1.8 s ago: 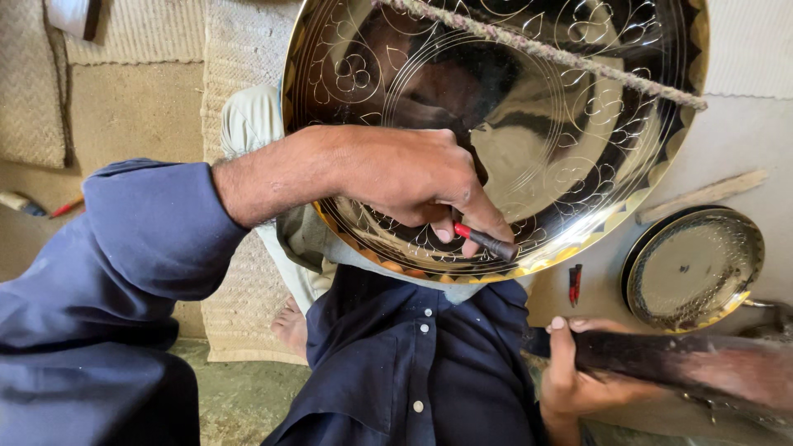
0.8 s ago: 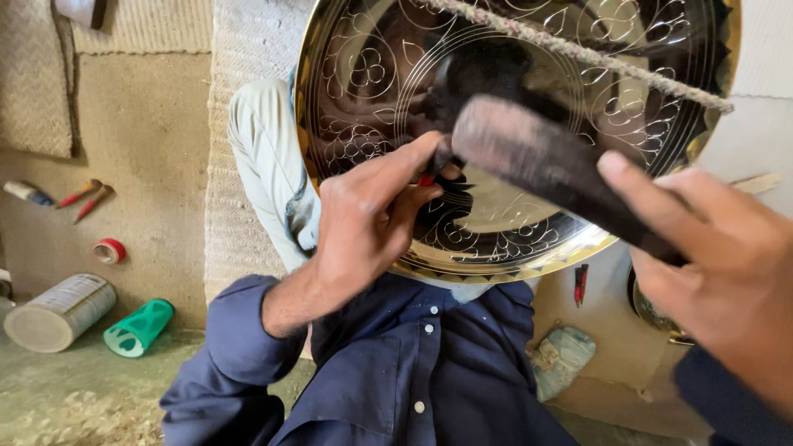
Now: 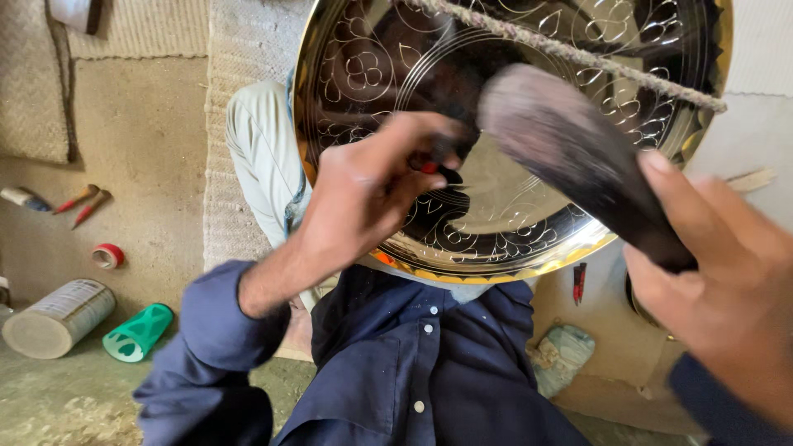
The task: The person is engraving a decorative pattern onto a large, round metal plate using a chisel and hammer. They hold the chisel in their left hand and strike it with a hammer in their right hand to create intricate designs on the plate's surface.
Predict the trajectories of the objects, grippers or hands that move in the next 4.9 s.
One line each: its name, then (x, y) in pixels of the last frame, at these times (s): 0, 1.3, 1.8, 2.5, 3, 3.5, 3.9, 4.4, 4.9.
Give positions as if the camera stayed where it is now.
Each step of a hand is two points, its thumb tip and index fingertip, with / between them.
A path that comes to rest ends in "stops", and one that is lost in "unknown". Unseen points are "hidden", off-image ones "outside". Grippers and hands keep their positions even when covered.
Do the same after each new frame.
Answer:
small metal chisel with red band: (431, 161) (488, 201) (478, 180) (437, 163) (442, 174) (482, 207) (491, 249) (490, 248) (491, 238)
dark wooden hammer stick: (582, 164) (583, 227) (596, 239) (691, 270) (673, 167) (581, 219) (624, 305) (568, 303) (632, 342)
left hand: (427, 168)/(451, 130) (438, 198)/(507, 177) (462, 178)/(514, 172) (438, 197)/(437, 135) (438, 201)/(444, 151) (444, 220)/(496, 188) (445, 240)/(514, 243) (456, 246)/(525, 247) (433, 225)/(526, 229)
right hand: (635, 254)/(647, 160) (600, 271)/(649, 228) (588, 277)/(651, 243) (602, 323)/(683, 277) (609, 284)/(678, 191) (560, 317)/(617, 250) (549, 349)/(607, 306) (521, 351)/(570, 308) (557, 378)/(622, 342)

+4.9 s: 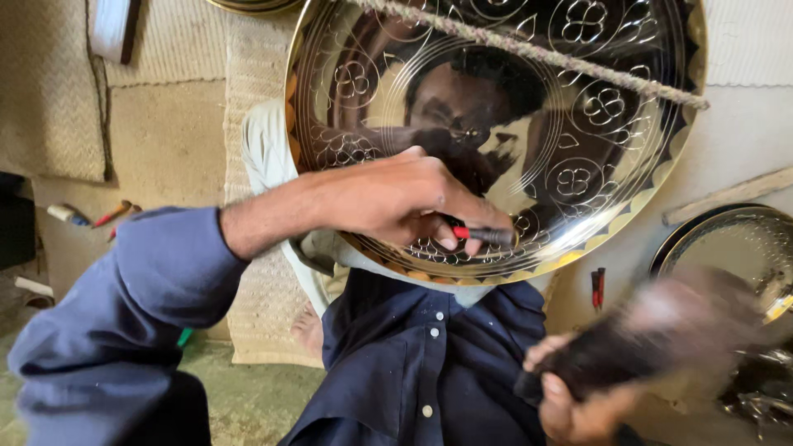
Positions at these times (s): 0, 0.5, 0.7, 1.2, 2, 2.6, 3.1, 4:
small metal chisel with red band: (481, 234) (474, 234) (475, 219) (420, 165) (419, 172) (425, 171) (462, 185) (489, 241)
dark wooden hammer stick: (634, 339) (600, 301) (676, 344) (675, 222) (543, 182) (561, 159) (742, 156) (556, 276)
left hand: (425, 223)/(513, 223) (423, 228)/(505, 221) (437, 220)/(503, 201) (424, 194)/(416, 144) (427, 187)/(419, 147) (432, 194)/(423, 149) (443, 199)/(471, 162) (440, 229)/(516, 235)
right hand: (559, 378)/(625, 341) (546, 351)/(594, 298) (605, 375)/(723, 336) (567, 317)/(649, 244) (630, 269)/(603, 174) (639, 252)/(634, 158) (648, 259)/(672, 230) (543, 321)/(587, 295)

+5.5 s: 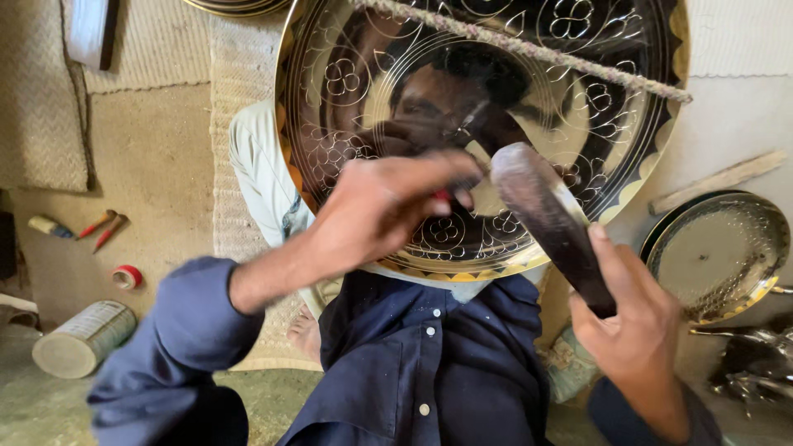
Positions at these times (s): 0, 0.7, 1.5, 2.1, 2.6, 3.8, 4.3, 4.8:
small metal chisel with red band: (456, 187) (455, 182) (490, 236) (490, 195) (480, 212) (516, 201) (513, 220) (509, 247)
dark wooden hammer stick: (555, 227) (601, 182) (628, 305) (592, 285) (687, 320) (678, 271) (594, 246) (605, 295)
left hand: (431, 193)/(480, 168) (448, 191)/(469, 164) (450, 220)/(520, 231) (459, 201)/(518, 178) (455, 214)/(510, 198) (488, 214)/(547, 182) (473, 214)/(551, 207) (471, 230)/(545, 250)
right hand: (573, 296)/(595, 234) (610, 255)/(657, 176) (553, 305)/(612, 303) (547, 308)/(621, 294) (585, 301)/(700, 303) (565, 283)/(646, 272) (579, 287)/(651, 269) (546, 286)/(603, 291)

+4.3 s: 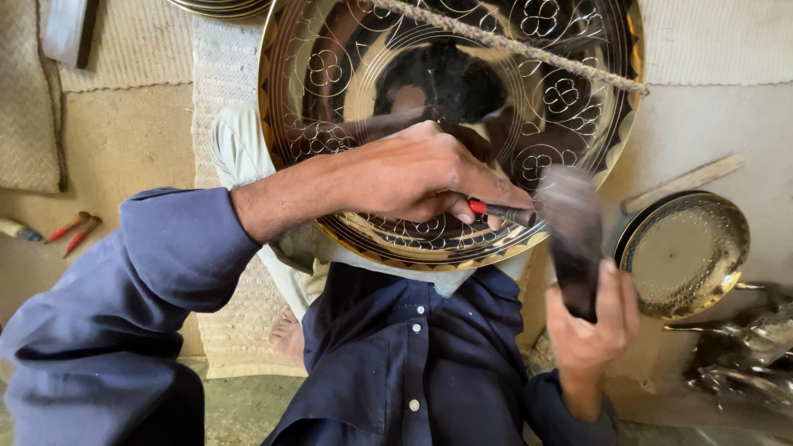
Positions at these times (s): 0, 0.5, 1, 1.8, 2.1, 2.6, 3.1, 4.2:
small metal chisel with red band: (499, 212) (496, 240) (487, 248) (485, 181) (460, 162) (433, 153) (484, 185) (478, 244)
dark wooden hammer stick: (574, 242) (585, 290) (541, 280) (633, 210) (572, 171) (569, 135) (681, 204) (533, 275)
left hand: (461, 208)/(536, 198) (459, 225)/(530, 242) (464, 249)/(519, 266) (452, 189)/(500, 160) (436, 169)/(473, 130) (426, 178)/(432, 128) (464, 195)/(503, 163) (453, 235)/(512, 250)
right hand: (561, 282)/(627, 261) (529, 284)/(583, 286) (538, 275)/(570, 286) (578, 255)/(641, 207) (596, 230)/(629, 160) (624, 217)/(608, 129) (620, 252)/(705, 219) (525, 278)/(558, 288)

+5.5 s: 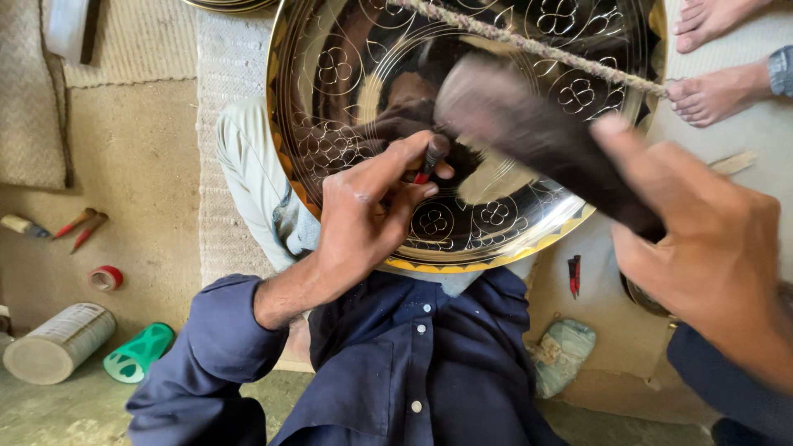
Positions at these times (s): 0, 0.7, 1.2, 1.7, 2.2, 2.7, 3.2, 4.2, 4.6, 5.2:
small metal chisel with red band: (430, 161) (462, 186) (486, 230) (478, 252) (477, 217) (462, 184) (447, 178) (475, 258) (469, 190) (443, 184)
dark wooden hammer stick: (550, 149) (559, 198) (602, 266) (537, 279) (549, 244) (603, 192) (708, 269) (563, 294) (578, 282) (584, 190)
left hand: (418, 185)/(437, 134) (444, 195)/(478, 166) (441, 225)/(512, 224) (448, 249)/(509, 261) (454, 217)/(509, 201) (430, 197)/(476, 160) (443, 198)/(461, 156) (434, 253)/(498, 265) (437, 193)/(491, 173) (422, 204)/(460, 156)
right hand: (627, 216)/(607, 123) (599, 252)/(611, 206) (540, 286)/(615, 265) (525, 293)/(549, 281) (565, 288)/(591, 259) (590, 262)/(647, 195) (629, 256)/(735, 218) (521, 306)/(564, 291) (542, 295)/(613, 282) (596, 258)/(628, 185)

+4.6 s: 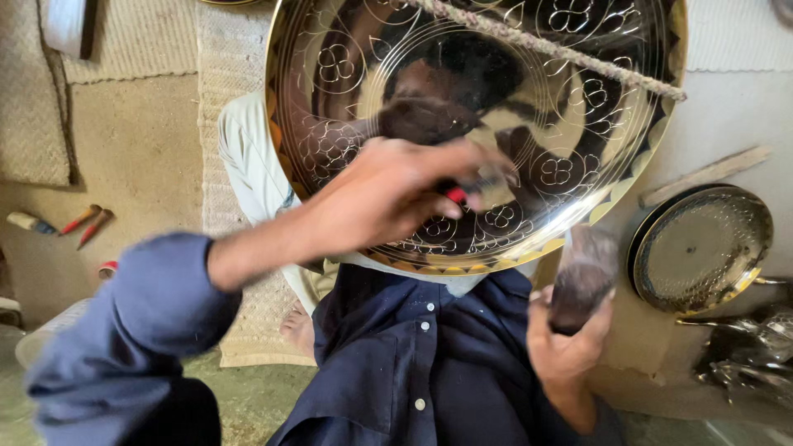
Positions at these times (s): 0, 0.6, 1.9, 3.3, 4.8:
small metal chisel with red band: (472, 188) (445, 183) (474, 237) (432, 180) (472, 237)
dark wooden hammer stick: (582, 280) (589, 189) (577, 288) (581, 183) (539, 273)
left hand: (440, 191)/(495, 171) (424, 202)/(462, 155) (429, 220)/(494, 225) (410, 201)/(442, 152) (423, 231)/(497, 224)
right hand: (545, 293)/(618, 281) (601, 257)/(635, 184) (528, 337)/(575, 292) (558, 279)/(598, 196) (524, 331)/(557, 276)

